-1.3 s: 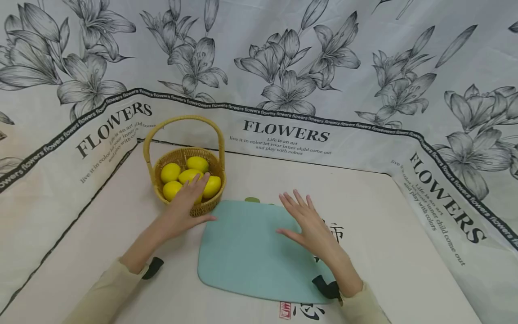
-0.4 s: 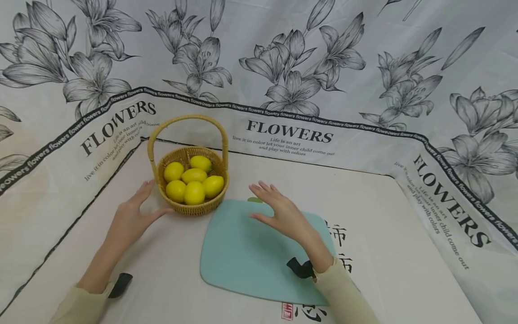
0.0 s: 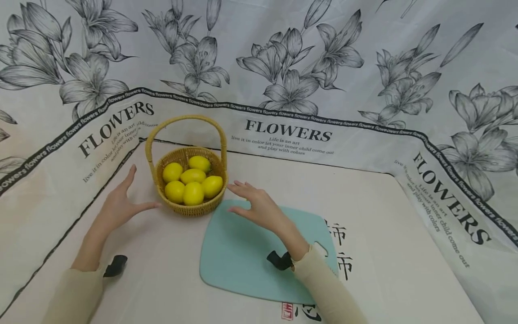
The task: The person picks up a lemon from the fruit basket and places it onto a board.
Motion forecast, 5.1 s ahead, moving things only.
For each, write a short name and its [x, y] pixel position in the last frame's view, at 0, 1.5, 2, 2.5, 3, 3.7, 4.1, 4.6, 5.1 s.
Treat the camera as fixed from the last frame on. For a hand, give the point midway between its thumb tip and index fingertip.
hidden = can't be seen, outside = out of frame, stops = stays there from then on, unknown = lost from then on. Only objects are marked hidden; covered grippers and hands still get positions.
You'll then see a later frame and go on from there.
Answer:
yellow lemon: [193, 193] [192, 193] [192, 192] [194, 189] [200, 185] [224, 196] [235, 202] [242, 210] [242, 212]
left hand: [156, 183] [171, 175] [172, 175] unknown
right hand: [236, 198] [197, 191] [195, 191] [200, 186] [204, 182] [229, 193] [240, 198] [247, 205] [248, 207]

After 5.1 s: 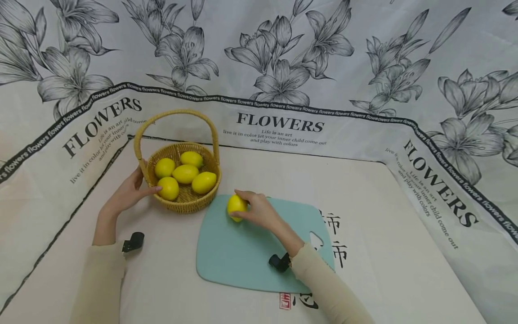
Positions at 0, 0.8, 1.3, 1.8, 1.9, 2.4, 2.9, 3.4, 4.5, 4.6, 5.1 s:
right hand: [242, 202] [241, 203] [241, 201] [238, 195] [237, 193] [223, 180] [213, 173] [208, 170] [206, 182] stops

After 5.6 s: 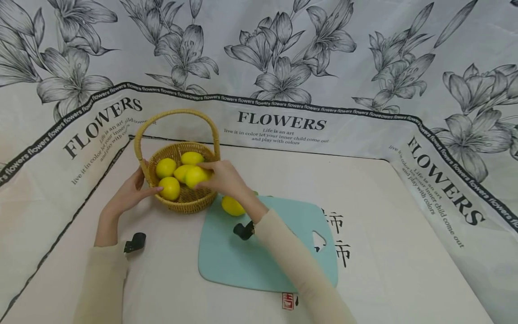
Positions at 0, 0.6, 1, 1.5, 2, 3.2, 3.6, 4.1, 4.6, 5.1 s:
yellow lemon: [196, 177] [211, 179] [226, 181] [241, 186] [258, 195] [263, 209] [261, 209] [258, 213] stops
right hand: [205, 175] [219, 177] [233, 179] [249, 185] [266, 193] [270, 205] [269, 205] [267, 205] [265, 203] [252, 196]

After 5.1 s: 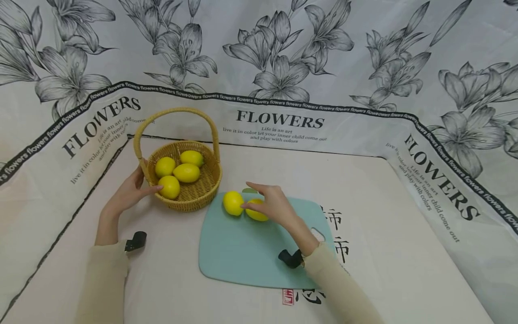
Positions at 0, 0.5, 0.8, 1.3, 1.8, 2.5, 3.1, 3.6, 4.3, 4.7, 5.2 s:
yellow lemon: [168, 187] [168, 187] [168, 187] [168, 187] [168, 187] [168, 186] [168, 184] [168, 184] [171, 179] [174, 177] [183, 177]
right hand: [251, 194] [233, 189] [218, 187] [199, 183] [188, 179] [178, 181] [176, 182] [177, 182] [179, 178] [182, 176] [190, 177]

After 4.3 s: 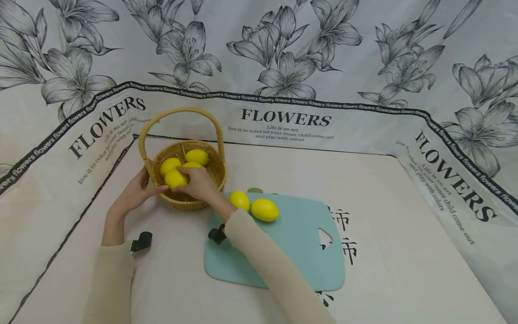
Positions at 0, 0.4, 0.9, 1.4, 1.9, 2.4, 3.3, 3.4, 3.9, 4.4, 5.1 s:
yellow lemon: [176, 179] [179, 178] [187, 177] [199, 180] [217, 186] [233, 189] [270, 198] [274, 200] [292, 205] [296, 212] [296, 215]
right hand: [184, 178] [186, 176] [195, 177] [206, 179] [224, 184] [240, 187] [277, 196] [280, 198] [300, 204] [304, 210] [305, 211]

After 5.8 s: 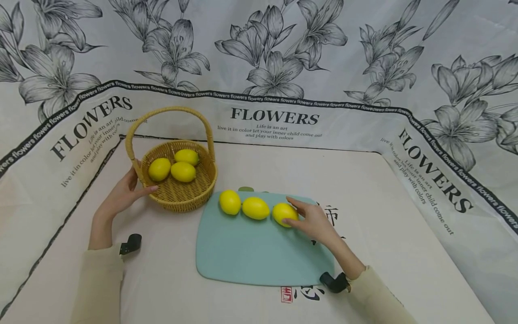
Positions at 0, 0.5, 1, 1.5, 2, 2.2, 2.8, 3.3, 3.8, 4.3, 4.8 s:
right hand: [293, 209] [285, 197] [264, 189] [237, 183] [210, 176] [202, 173] [191, 168] stops

